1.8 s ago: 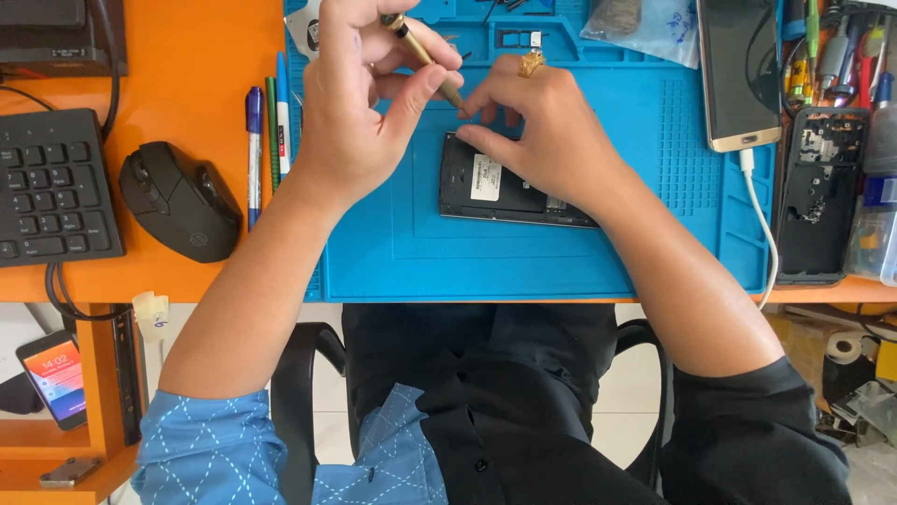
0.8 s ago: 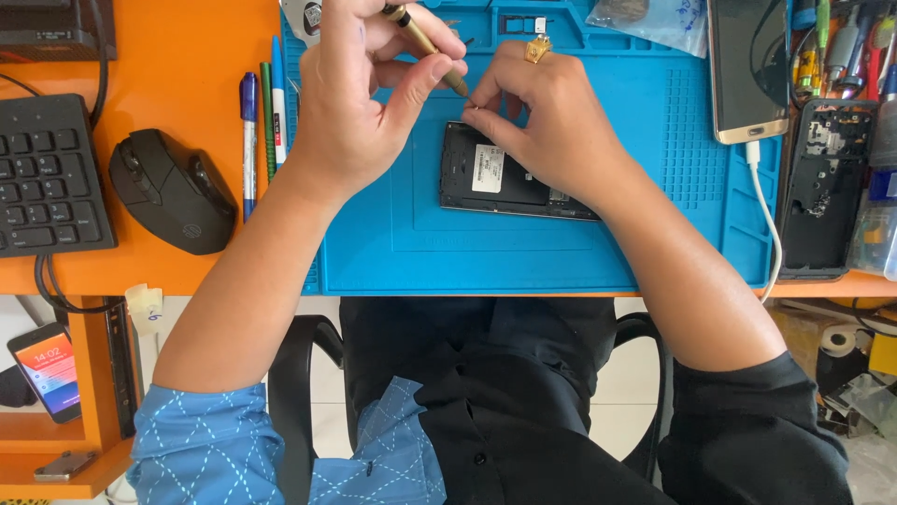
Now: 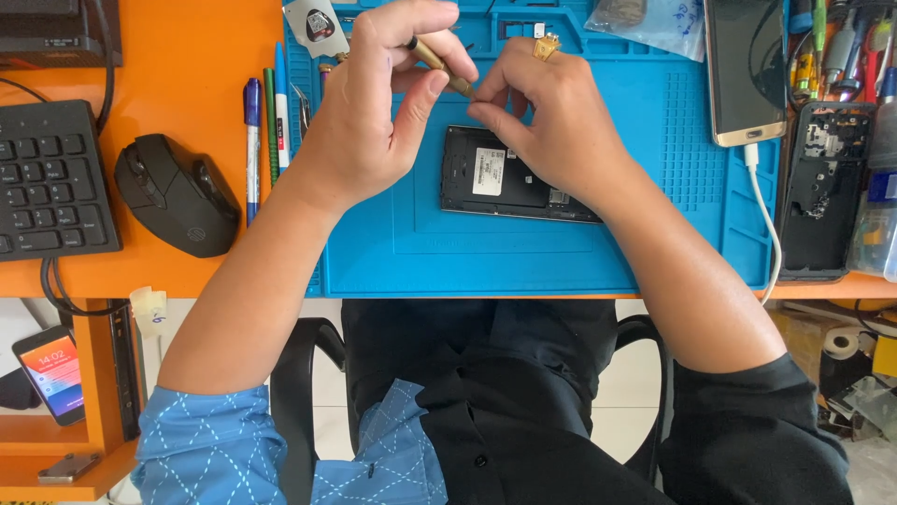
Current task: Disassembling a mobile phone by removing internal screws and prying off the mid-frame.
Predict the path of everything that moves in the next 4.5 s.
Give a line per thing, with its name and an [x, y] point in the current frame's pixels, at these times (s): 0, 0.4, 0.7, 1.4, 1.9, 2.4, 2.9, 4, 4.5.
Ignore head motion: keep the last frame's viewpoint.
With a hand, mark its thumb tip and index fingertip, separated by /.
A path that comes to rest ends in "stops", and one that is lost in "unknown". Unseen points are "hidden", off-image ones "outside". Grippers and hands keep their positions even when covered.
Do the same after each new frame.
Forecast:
gold precision screwdriver: [440, 67] [438, 90] [451, 105] [467, 115] [470, 109] [471, 108] [469, 107] [481, 124] [468, 88]
left hand: [445, 75]/[447, 19] [454, 94]/[442, 42] [474, 126]/[472, 86] [486, 131]/[485, 102] [491, 125]/[498, 102] [485, 120]/[501, 102] [484, 108]/[494, 102] [502, 145]/[513, 113] [479, 115]/[489, 42]
right hand: [469, 110]/[483, 108] [482, 139]/[476, 104] [490, 138]/[486, 126] [487, 136]/[499, 128] [485, 138]/[491, 122] [483, 136]/[489, 120] [489, 137]/[495, 119] [481, 132]/[504, 130] [486, 136]/[497, 131]

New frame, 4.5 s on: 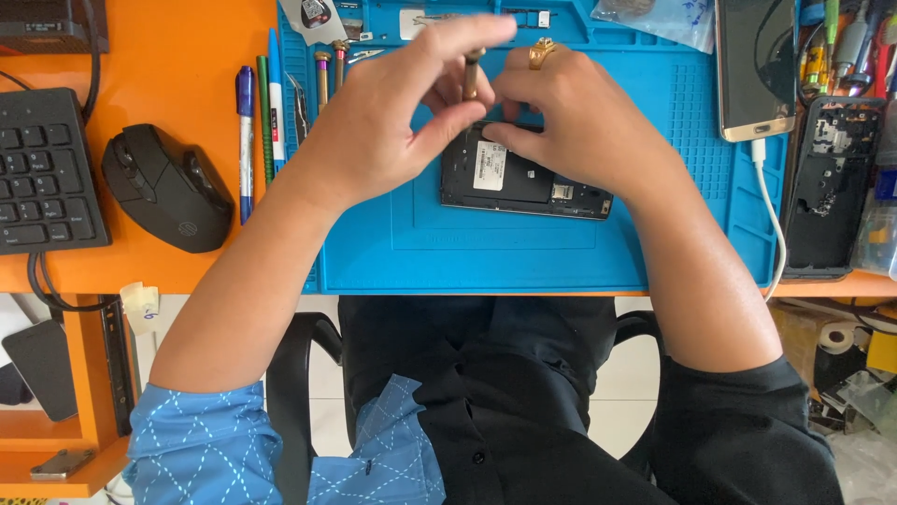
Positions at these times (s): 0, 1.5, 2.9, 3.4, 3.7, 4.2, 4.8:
gold precision screwdriver: [471, 80] [439, 46] [443, 50] [428, 78] [437, 83] [459, 105] [459, 102]
left hand: [482, 109]/[494, 31] [442, 51]/[441, 35] [456, 58]/[452, 36] [449, 87]/[456, 61] [455, 98]/[462, 68] [481, 107]/[496, 97] [469, 97]/[490, 80]
right hand: [488, 129]/[499, 125] [474, 106]/[479, 86] [472, 105]/[491, 95] [473, 136]/[470, 116] [476, 130]/[474, 117] [469, 125]/[482, 116] [478, 128]/[480, 108]

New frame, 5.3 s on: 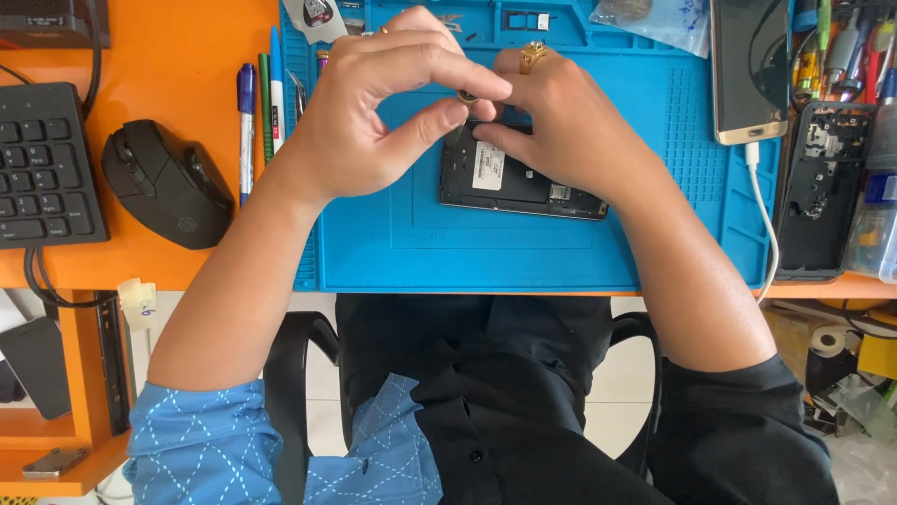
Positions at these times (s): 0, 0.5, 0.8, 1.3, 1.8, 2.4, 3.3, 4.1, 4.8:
gold precision screwdriver: [465, 101] [471, 103] [472, 101] [464, 102] [400, 42] [393, 45] [444, 57] [432, 67] [444, 109]
left hand: [479, 104]/[499, 93] [487, 115]/[503, 95] [489, 111]/[505, 89] [487, 113]/[503, 93] [365, 21]/[363, 36] [360, 18]/[358, 38] [439, 54]/[438, 33] [445, 70]/[439, 57] [467, 115]/[469, 103]
right hand: [479, 131]/[485, 116] [477, 128]/[485, 116] [476, 127]/[489, 117] [470, 121]/[481, 117] [476, 120]/[471, 104] [478, 110]/[473, 101] [470, 102]/[483, 97] [475, 128]/[473, 93] [481, 130]/[501, 121]

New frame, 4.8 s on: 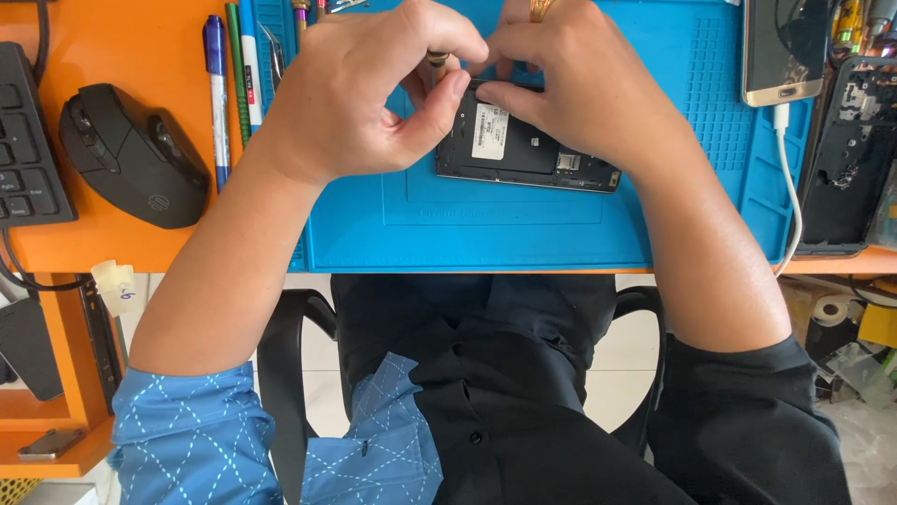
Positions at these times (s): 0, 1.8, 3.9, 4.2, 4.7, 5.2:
gold precision screwdriver: [439, 66] hidden [447, 3] [447, 5] [449, 12] [451, 18]
left hand: [466, 73]/[468, 58] [465, 36]/[477, 35] outside outside unknown
right hand: [482, 92]/[504, 80] [497, 57]/[505, 55] [469, 55]/[484, 54] [474, 49]/[489, 55] [470, 55]/[486, 57] [489, 50]/[505, 54]

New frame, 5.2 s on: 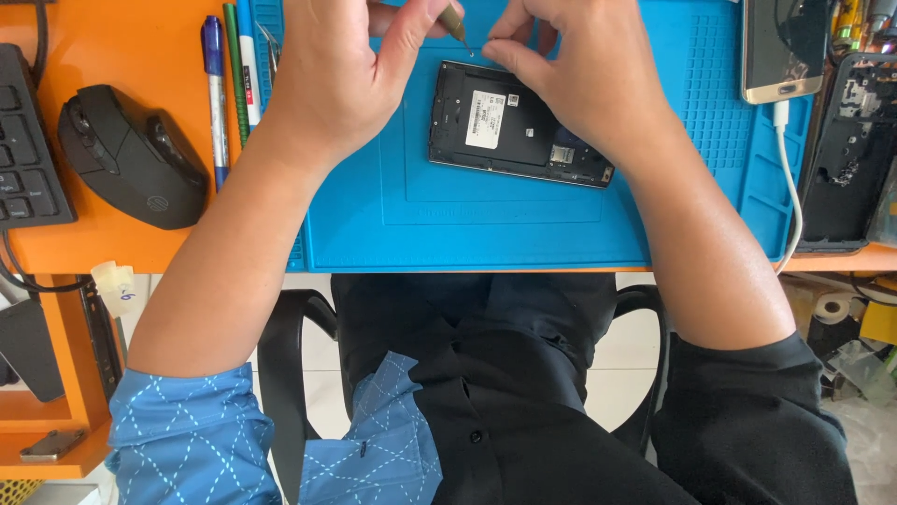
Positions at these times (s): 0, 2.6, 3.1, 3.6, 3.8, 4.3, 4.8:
black phone with open back and white label: [521, 125] [521, 125] [521, 125] [521, 125] [521, 126] [530, 108] [529, 107]
gold precision screwdriver: [447, 17] hidden hidden [426, 39] [430, 47] [443, 42] [458, 42]
right hand: [486, 48]/[503, 53] [483, 48]/[492, 51] [471, 45]/[489, 46] [465, 148]/[461, 37] [471, 176]/[461, 63] [483, 140]/[467, 6] [477, 140]/[472, 13]

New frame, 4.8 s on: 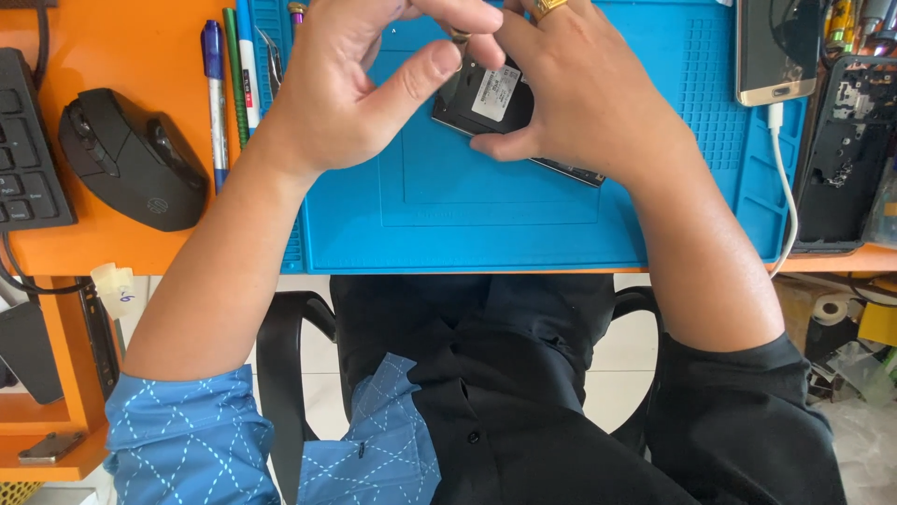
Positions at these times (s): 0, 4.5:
gold precision screwdriver: [457, 45] [425, 34]
left hand: [461, 47]/[486, 29] [427, 16]/outside
right hand: [476, 142]/[471, 16] [456, 133]/[461, 29]

